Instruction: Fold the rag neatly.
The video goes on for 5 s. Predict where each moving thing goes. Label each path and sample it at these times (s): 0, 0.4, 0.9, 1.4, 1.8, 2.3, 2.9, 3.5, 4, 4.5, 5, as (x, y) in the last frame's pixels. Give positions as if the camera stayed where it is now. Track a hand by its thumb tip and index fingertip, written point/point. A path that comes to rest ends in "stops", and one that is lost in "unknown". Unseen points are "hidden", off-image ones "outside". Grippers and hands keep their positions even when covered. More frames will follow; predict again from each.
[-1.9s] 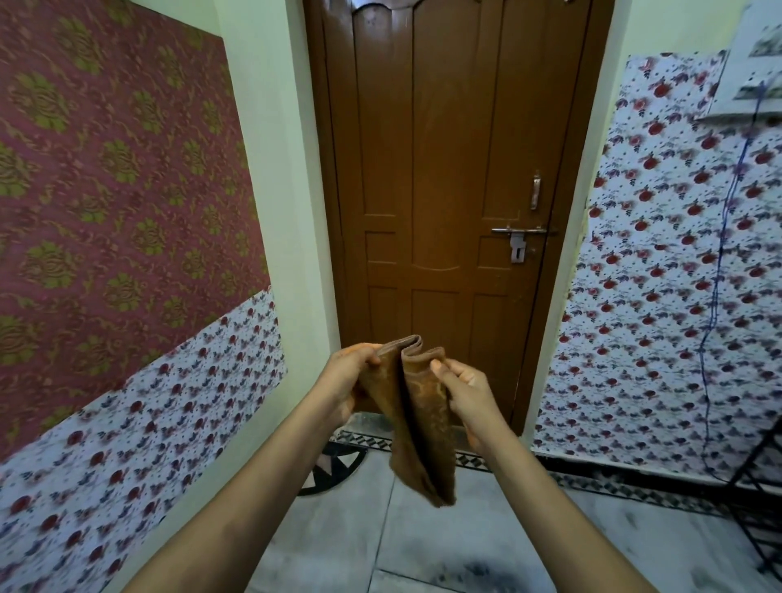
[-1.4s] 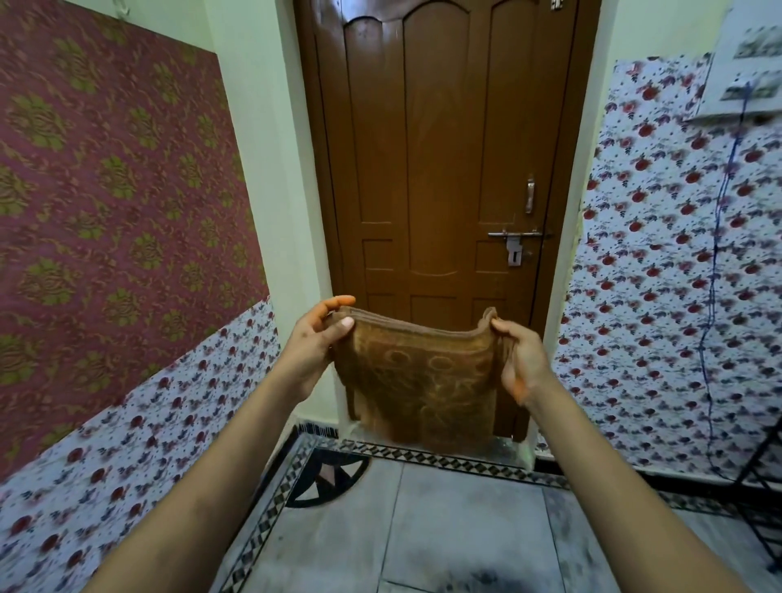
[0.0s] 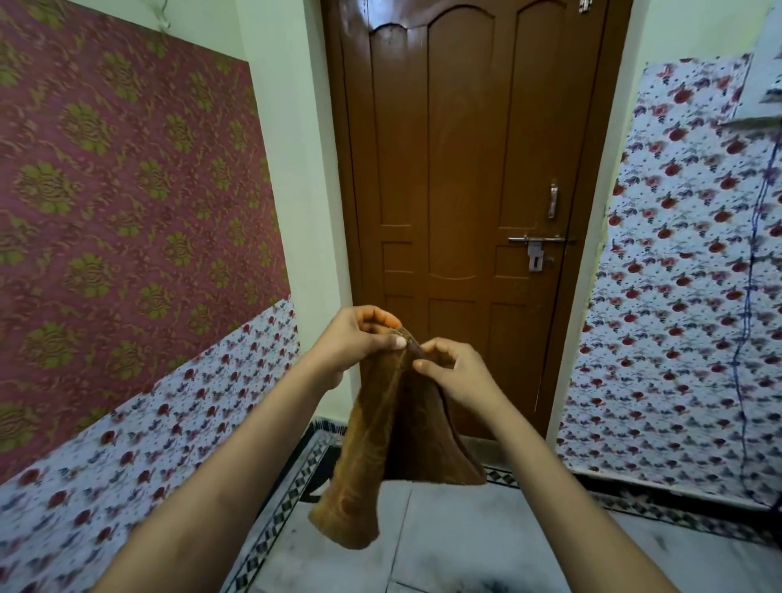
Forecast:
mustard-brown patterned rag: (393, 434) (411, 442) (383, 439) (408, 430) (422, 399) (428, 439) (425, 436) (413, 425) (390, 379) (395, 365) (371, 356)
left hand: (406, 341)/(401, 327) (383, 332)/(389, 329) (347, 334)/(360, 329) (300, 329)/(313, 322) (255, 330)/(275, 330) (369, 300)/(367, 287) (420, 310)/(418, 298) (389, 307)/(399, 303) (387, 295)/(386, 281) (372, 265)/(371, 260) (353, 267)/(353, 261)
right hand: (413, 362)/(409, 359) (377, 362)/(388, 359) (431, 349)/(420, 365) (509, 342)/(498, 345) (570, 346)/(562, 337) (463, 328)/(452, 323) (436, 313)/(430, 312) (418, 345)/(419, 342) (428, 383)/(430, 370) (427, 393)/(427, 371) (424, 375)/(430, 358)

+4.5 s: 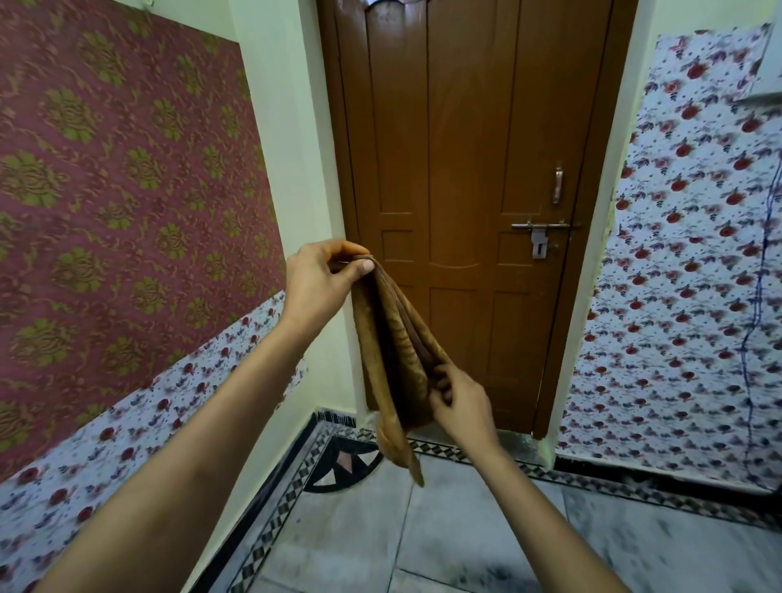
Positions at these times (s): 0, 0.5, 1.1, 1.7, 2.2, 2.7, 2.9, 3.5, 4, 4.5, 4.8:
mustard-brown patterned rag: (397, 361) (372, 352) (361, 401) (431, 425) (440, 425) (400, 357) (406, 361) (408, 435) (403, 418) (406, 401) (385, 383)
left hand: (371, 257)/(370, 251) (351, 259)/(351, 252) (298, 310)/(299, 309) (360, 347)/(367, 333) (451, 307)/(456, 304) (334, 221)/(339, 217) (314, 264)/(317, 258) (410, 351)/(405, 351) (410, 337)/(413, 339) (364, 305)/(374, 306) (348, 302)/(360, 301)
right hand: (431, 389)/(431, 365) (428, 370)/(434, 352) (457, 338)/(456, 344) (437, 306)/(433, 304) (451, 325)/(452, 315) (476, 365)/(476, 360) (501, 336)/(496, 332) (425, 355)/(420, 363) (430, 372)/(410, 346) (441, 346)/(440, 336) (425, 352)/(419, 329)

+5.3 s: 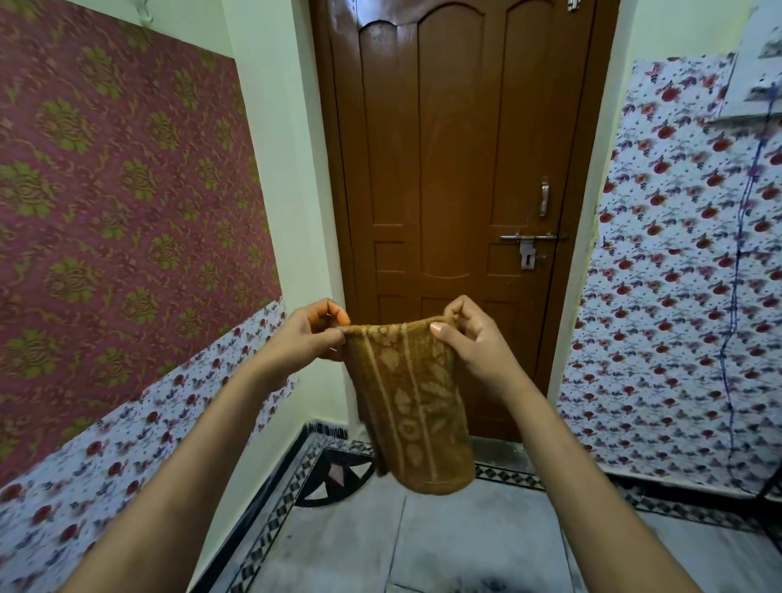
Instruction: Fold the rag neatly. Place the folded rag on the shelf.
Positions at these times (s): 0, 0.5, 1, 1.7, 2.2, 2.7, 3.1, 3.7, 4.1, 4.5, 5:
mustard-brown patterned rag: (411, 401) (429, 399) (417, 327) (422, 417) (406, 394) (402, 523) (469, 578) outside outside outside outside
left hand: (347, 331)/(354, 327) (437, 333)/(422, 337) (383, 243)/(387, 258) (422, 368)/(432, 367) (386, 388)/(388, 384) (383, 509)/(384, 483) (444, 545)/(450, 530) (772, 579)/(753, 555) outside outside outside
right hand: (431, 323)/(443, 329) (440, 330)/(455, 308) (476, 360)/(462, 359) (437, 360)/(435, 370) (442, 394)/(431, 401) (420, 524)/(429, 504) (490, 575)/(496, 561) outside outside outside outside

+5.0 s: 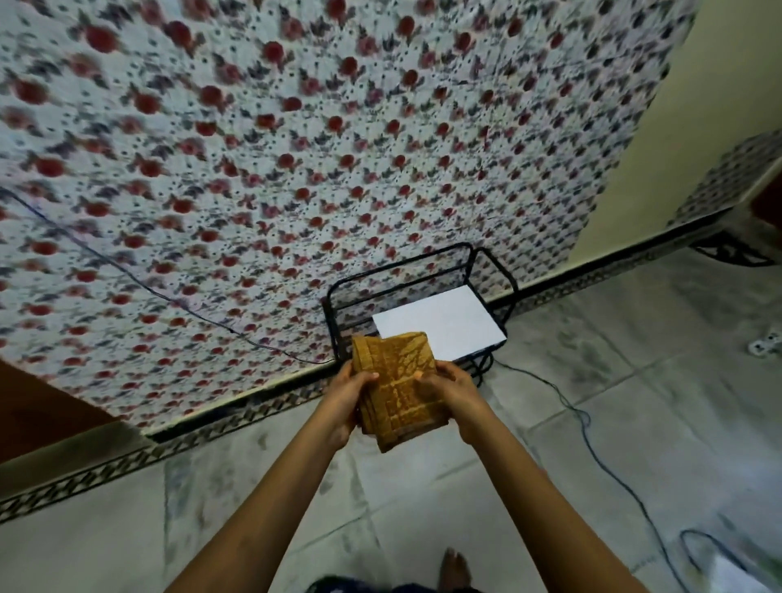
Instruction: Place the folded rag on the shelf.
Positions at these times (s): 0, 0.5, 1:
mustard-brown patterned rag: (398, 388) (438, 305) (433, 300)
left hand: (375, 371)/(372, 356) (419, 298)/(419, 293) (418, 292)/(418, 292)
right hand: (417, 371)/(423, 363) (449, 291)/(450, 292) (440, 292)/(442, 296)

